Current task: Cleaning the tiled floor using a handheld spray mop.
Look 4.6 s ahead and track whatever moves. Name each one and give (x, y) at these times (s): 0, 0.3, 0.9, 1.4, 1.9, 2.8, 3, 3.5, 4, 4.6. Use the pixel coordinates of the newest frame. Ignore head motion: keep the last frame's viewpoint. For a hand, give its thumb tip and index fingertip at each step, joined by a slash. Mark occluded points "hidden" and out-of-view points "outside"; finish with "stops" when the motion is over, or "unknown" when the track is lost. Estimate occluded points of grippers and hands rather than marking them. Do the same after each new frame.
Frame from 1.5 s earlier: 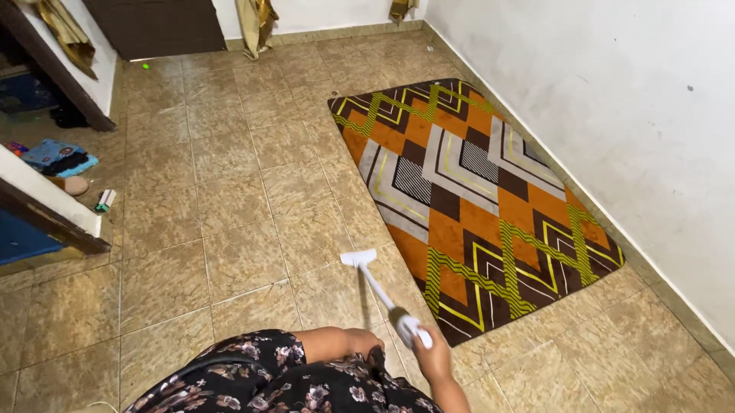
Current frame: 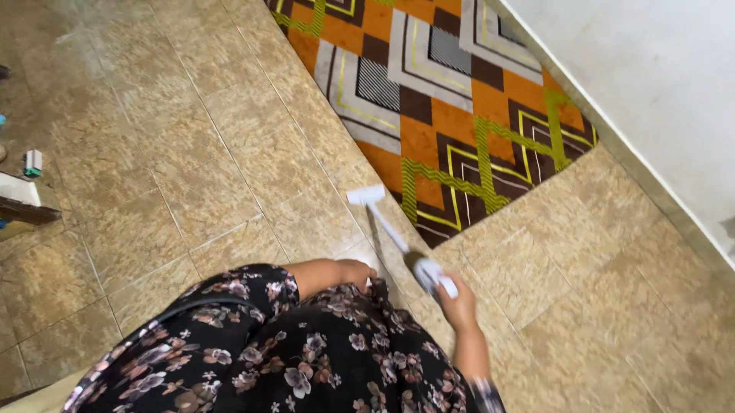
white handheld spray mop: (404, 249) (383, 208) (430, 260) (365, 208) (355, 239) (254, 289) (247, 296) (242, 233) (192, 331) (203, 284)
left hand: (365, 296)/(375, 283) (366, 294)/(377, 284) (363, 299)/(368, 287) (365, 297)/(371, 286) (354, 279)/(359, 272) (239, 345)/(238, 340) (240, 359)/(239, 355) (235, 268)/(231, 269) (180, 397)/(184, 399) (199, 328)/(200, 329)
right hand: (436, 285)/(442, 274) (399, 239)/(405, 231) (485, 299)/(488, 286) (379, 247)/(381, 232) (392, 268)/(393, 255) (351, 256)/(346, 257) (397, 264)/(392, 266) (343, 264)/(342, 260) (404, 316)/(408, 310) (340, 294)/(343, 285)

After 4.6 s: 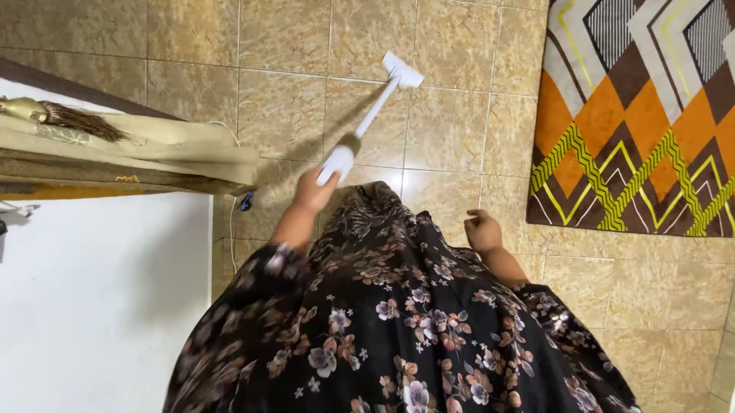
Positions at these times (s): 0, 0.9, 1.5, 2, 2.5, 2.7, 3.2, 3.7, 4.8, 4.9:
white handheld spray mop: (359, 132) (342, 113) (310, 162) (319, 149) (325, 166) (352, 122) (318, 207) (394, 132) (396, 142) (377, 160)
left hand: (339, 173)/(332, 172) (330, 153)/(323, 157) (293, 210)/(290, 212) (303, 199)/(299, 200) (306, 219)/(303, 219) (343, 168)/(338, 172) (287, 268)/(283, 266) (377, 166)/(369, 164) (372, 182)/(365, 181) (349, 205)/(342, 202)
right hand: (466, 220)/(469, 211) (467, 240)/(470, 229) (453, 222)/(456, 214) (452, 222)/(456, 211) (440, 217)/(444, 207) (429, 205)/(431, 198) (446, 228)/(453, 219) (451, 220)/(456, 208) (452, 228)/(457, 216) (451, 230)/(455, 219)

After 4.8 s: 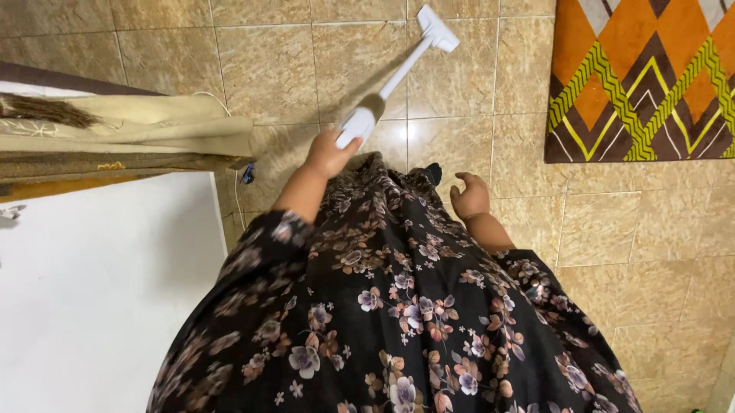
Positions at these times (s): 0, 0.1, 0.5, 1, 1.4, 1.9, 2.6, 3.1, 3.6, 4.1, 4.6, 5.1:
white handheld spray mop: (385, 93) (365, 116) (334, 154) (408, 97) (291, 196) (371, 90) (339, 203) (308, 108) (255, 207) (231, 71) (240, 193) (204, 40)
left hand: (360, 141)/(353, 141) (337, 168)/(330, 165) (301, 212)/(293, 208) (380, 138)/(369, 132) (258, 266)/(252, 271) (366, 136)/(359, 141) (354, 268)/(341, 272) (319, 152)/(310, 155) (263, 278)/(256, 278) (242, 115)/(238, 122) (246, 269)/(250, 271) (218, 87)/(219, 95)
right hand: (453, 186)/(457, 173) (451, 189)/(456, 176) (485, 218)/(491, 209) (467, 204)/(473, 191) (489, 231)/(494, 221) (499, 191)/(502, 179) (525, 176)/(526, 166) (494, 174)/(494, 161) (439, 171)/(440, 159) (440, 171)/(443, 158) (429, 162)/(431, 151) (426, 141)/(426, 129)

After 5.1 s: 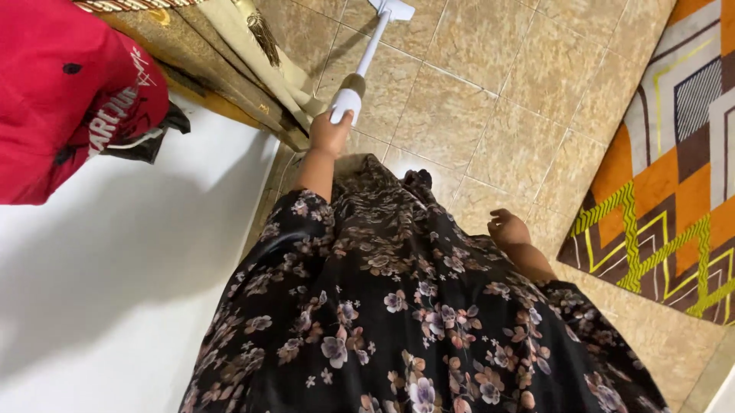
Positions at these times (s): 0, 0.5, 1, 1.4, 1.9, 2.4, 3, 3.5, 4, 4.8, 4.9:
white handheld spray mop: (361, 72) (335, 181) (374, 64) (343, 145) (389, 41) (360, 103) (402, 5) (366, 84) (465, 24) (435, 80) (464, 68)
left hand: (352, 111)/(344, 115) (325, 247)/(317, 249) (365, 104)/(356, 116) (330, 215)/(320, 221) (380, 85)/(366, 98) (342, 165)/(330, 173) (386, 45)/(375, 56) (320, 120)/(309, 118) (434, 50)/(419, 54) (393, 111)/(384, 107) (428, 98)/(417, 99)
right hand: (489, 223)/(491, 213) (492, 214)/(494, 205) (507, 198)/(508, 188) (509, 189)/(510, 182) (513, 177)/(514, 170) (516, 204)/(517, 199) (494, 189)/(499, 183) (475, 235)/(480, 234) (475, 223)/(481, 221) (489, 225)/(493, 223) (488, 225)/(492, 223)

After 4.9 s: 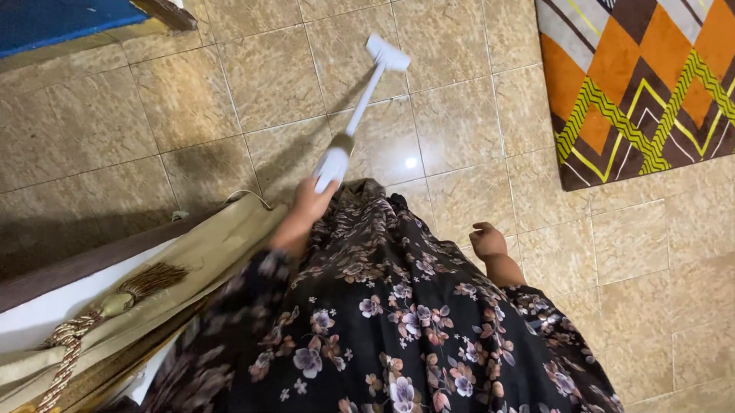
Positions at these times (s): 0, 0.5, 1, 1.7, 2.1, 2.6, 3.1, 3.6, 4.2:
white handheld spray mop: (350, 131) (352, 134) (360, 138) (339, 172) (371, 131) (374, 130) (351, 166) (399, 109) (357, 165)
left hand: (337, 182)/(330, 184) (334, 184)/(329, 179) (340, 188)/(335, 186) (311, 232)/(303, 232) (352, 180)/(345, 178) (349, 179)/(341, 174) (325, 218)/(320, 220) (379, 150)/(370, 150) (324, 218)/(317, 214)
right hand: (472, 233)/(474, 225) (471, 244)/(474, 236) (472, 241)/(475, 233) (469, 246)/(473, 239) (468, 239)/(471, 231) (469, 241)/(472, 233) (468, 239)/(471, 232) (466, 231)/(469, 223) (464, 248)/(467, 242)

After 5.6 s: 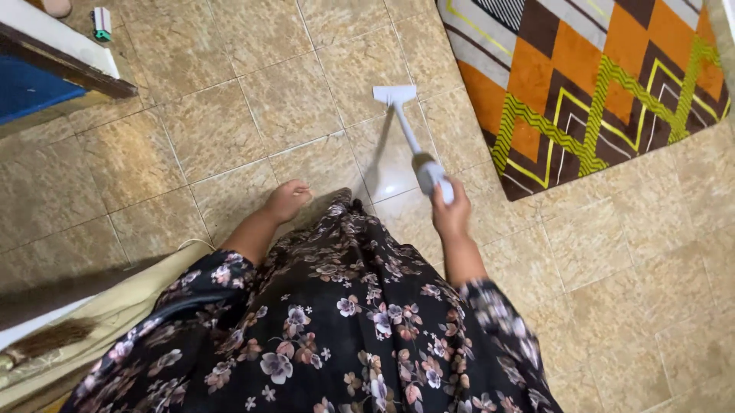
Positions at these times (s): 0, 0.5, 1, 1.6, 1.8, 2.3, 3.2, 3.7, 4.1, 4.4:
white handheld spray mop: (417, 150) (424, 189) (412, 154) (425, 200) (421, 171) (421, 100) (459, 72) (504, 176) (498, 99) (523, 131)
left hand: (311, 192)/(307, 189) (309, 209)/(302, 198) (333, 188)/(331, 177) (322, 172)/(321, 162) (307, 167)/(303, 156) (341, 137)/(340, 125) (393, 155)/(389, 141) (410, 165)/(400, 155) (435, 171)/(436, 159) (433, 181)/(429, 173)
right hand: (437, 185)/(444, 177) (451, 228)/(460, 217) (426, 184)/(435, 177) (452, 242)/(464, 235) (446, 206)/(456, 197) (446, 129)/(455, 121) (483, 95)/(488, 85) (542, 232)/(548, 216) (516, 127)/(522, 116) (550, 160)/(554, 150)

